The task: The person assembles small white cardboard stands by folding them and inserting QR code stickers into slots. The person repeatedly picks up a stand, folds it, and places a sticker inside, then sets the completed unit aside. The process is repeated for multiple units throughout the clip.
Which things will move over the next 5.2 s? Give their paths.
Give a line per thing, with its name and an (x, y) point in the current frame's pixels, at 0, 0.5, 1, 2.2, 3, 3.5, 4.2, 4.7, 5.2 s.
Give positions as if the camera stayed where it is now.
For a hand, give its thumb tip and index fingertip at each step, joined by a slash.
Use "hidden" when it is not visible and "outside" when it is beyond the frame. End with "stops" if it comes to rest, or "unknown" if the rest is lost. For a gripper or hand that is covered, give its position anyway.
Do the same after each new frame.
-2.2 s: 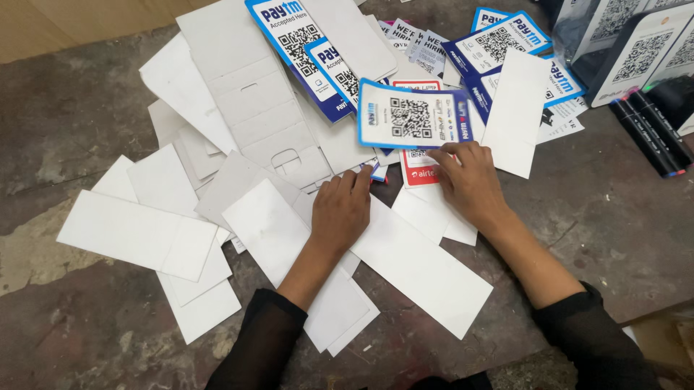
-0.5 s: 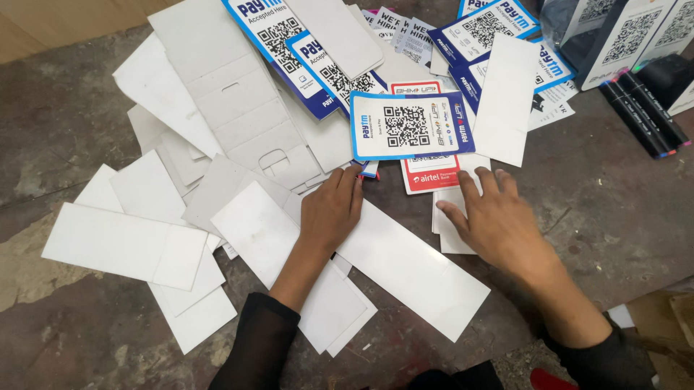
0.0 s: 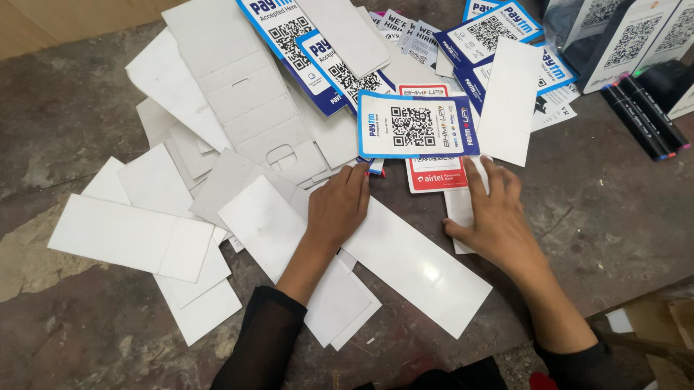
red Airtel QR card: (435, 169) (435, 169) (444, 179) (469, 144) stops
white cardboard strip: (510, 102) (510, 102) (510, 102) (514, 93) (505, 95) (507, 96) (492, 93) (480, 91) (493, 64)
small stack of white cardboard strips: (463, 208) (472, 219) (461, 211) (480, 191) stops
left hand: (365, 179)/(365, 167) (365, 181)/(364, 170) (363, 182)/(363, 171) (362, 183)/(360, 178) (362, 184)/(359, 180) (363, 185)/(360, 181) (364, 184)/(362, 182) (363, 184)/(361, 181) (360, 180)/(343, 154)
right hand: (447, 229)/(471, 162) (487, 209)/(498, 158) (451, 239)/(471, 172) (483, 140)/(517, 114) (496, 139)/(496, 116) (480, 145)/(513, 119) (487, 162)/(496, 131) (469, 126)/(512, 89) (522, 85)/(531, 65)

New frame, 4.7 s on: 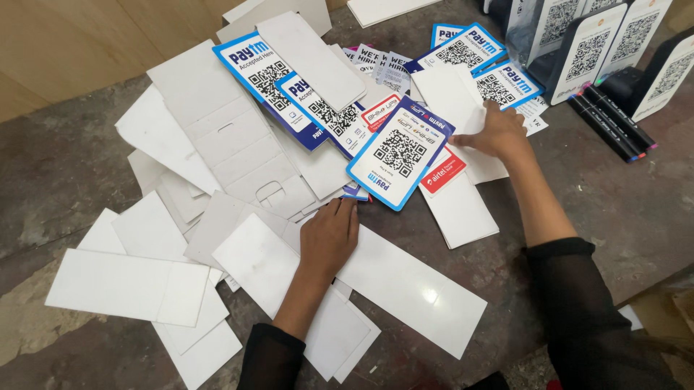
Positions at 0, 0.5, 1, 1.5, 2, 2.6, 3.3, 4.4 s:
white cardboard strip: (458, 112) (462, 90) (383, 240) (390, 210) (401, 204) (396, 208) (396, 207) (402, 179)
white cardboard strip: (404, 286) (405, 277) (365, 210) hidden hidden hidden hidden hidden
left hand: (354, 210)/(352, 206) (350, 206)/(332, 182) (316, 187)/(318, 182) (345, 202)/(346, 205) (335, 200)/(339, 204) (322, 198)/(330, 209) (319, 199)/(331, 203) (344, 116)/(277, 53)
right hand: (451, 145)/(488, 107) (493, 106)/(498, 88) (414, 226)/(404, 205) (421, 203)/(416, 192) (483, 161)/(469, 168) (469, 181)/(458, 172) (461, 179)/(447, 178) (455, 180)/(441, 186)

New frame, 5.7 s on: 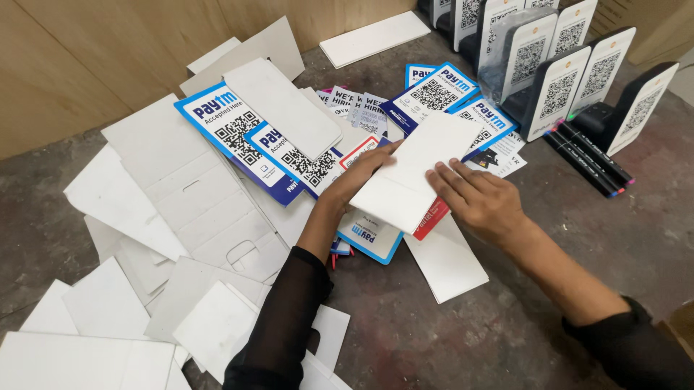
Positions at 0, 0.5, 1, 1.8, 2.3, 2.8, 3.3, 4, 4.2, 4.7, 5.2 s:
white cardboard strip: (418, 170) (396, 62) (390, 40) (372, 50) (380, 46) stops
white cardboard strips: (222, 330) (222, 330) (222, 330) (222, 330) (222, 330) (222, 330) (222, 330) (222, 330) (222, 330) (222, 330) (279, 367)
left hand: (392, 164)/(397, 146) (370, 145)/(382, 148) (374, 162)/(383, 147) (371, 166)/(384, 164) (370, 165)/(383, 165) (372, 167)/(385, 168) (373, 166)/(385, 167) (371, 170)/(381, 174) (384, 182)/(388, 176) (230, 333)/(242, 321) (242, 373)/(244, 349)
right hand: (449, 189)/(432, 171) (411, 71)/(400, 57) (393, 54)/(385, 43) (383, 49)/(387, 49) (388, 56)/(388, 41) (385, 55)/(397, 48) (380, 52)/(392, 47) (371, 65)/(382, 71) (366, 176)/(374, 167) outside/(293, 373) outside/(284, 349)

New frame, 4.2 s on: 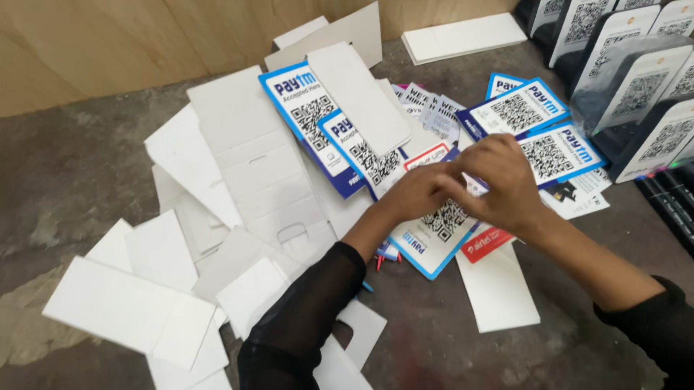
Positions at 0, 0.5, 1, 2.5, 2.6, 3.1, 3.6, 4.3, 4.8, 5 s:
white cardboard strips: (255, 298) (255, 298) (307, 358) (330, 302) (332, 305) (330, 290) (323, 279) hidden hidden hidden
white cardboard strip: (129, 312) (129, 312) (129, 312) (118, 297) (139, 292) (260, 307) (314, 301) (400, 215) (400, 228) (413, 231)
left hand: (456, 191)/(461, 185) (282, 315)/(296, 306) (283, 354)/(288, 332) (160, 346)/(141, 350) (162, 354)/(145, 359) outside outside (412, 318)/(354, 265) (395, 312)/(363, 286) (403, 319)/(375, 295)
right hand: (444, 182)/(454, 175) outside/(335, 368) outside/(327, 340) (357, 326)/(348, 299) (358, 327)/(349, 295) (355, 323)/(344, 293) (351, 360)/(340, 306) (410, 310)/(420, 266) (400, 303)/(408, 257) (399, 302)/(420, 244)

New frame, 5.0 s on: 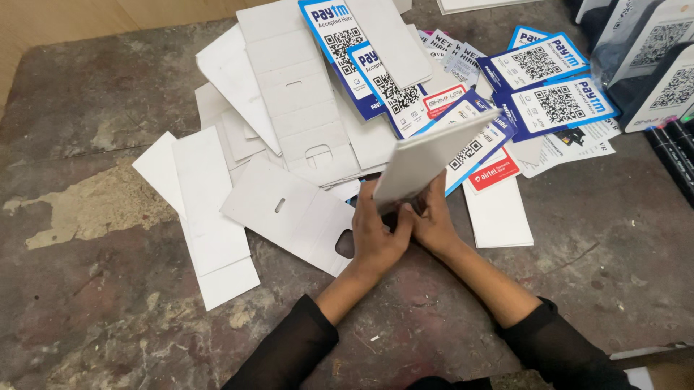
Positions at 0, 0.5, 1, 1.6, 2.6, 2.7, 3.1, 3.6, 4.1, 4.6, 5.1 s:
white cardboard strip: (425, 158) (402, 144) (400, 142) (399, 134) (454, 132) (465, 132) (481, 110) (484, 105) (479, 96) outside outside
left hand: (406, 207)/(384, 181) (390, 194)/(375, 177) (387, 193)/(370, 173) (390, 191)/(373, 174) (429, 149)/(431, 128) (442, 141)/(450, 129) (389, 58)/(424, 55) (379, 65)/(419, 55) (376, 70)/(411, 58) (388, 66)/(420, 59) (395, 65)/(422, 61)
right hand: (404, 206)/(429, 155) (397, 200)/(416, 162) (398, 196)/(411, 158) (400, 194)/(407, 163) (478, 144)/(460, 157) (484, 142)/(468, 153) (487, 132)/(475, 140) (488, 130)/(478, 137) (477, 131)/(466, 136) (502, 11)/(499, 19) outside/(500, 1)

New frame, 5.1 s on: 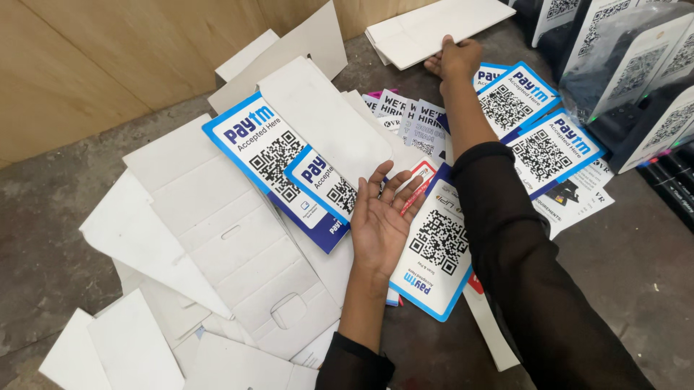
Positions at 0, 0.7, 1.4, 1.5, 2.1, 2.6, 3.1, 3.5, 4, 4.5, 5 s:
white cardboard strip: (440, 27) (438, 32) (438, 32) (437, 31) (438, 30) (434, 26) (437, 77) (437, 77) (437, 77) hidden hidden
left hand: (361, 180)/(392, 164) (363, 180)/(391, 166) (365, 181)/(392, 166) (366, 181)/(392, 167) (367, 183)/(393, 169) (373, 181)/(395, 166) (381, 175)/(397, 164) (429, 248)/(439, 240) outside outside outside
right hand: (446, 37)/(448, 42) (439, 47)/(471, 33) (436, 47)/(470, 34) (436, 47)/(470, 34) (437, 35)/(444, 41) (424, 36)/(440, 35) (414, 167)/(418, 135) outside outside outside outside

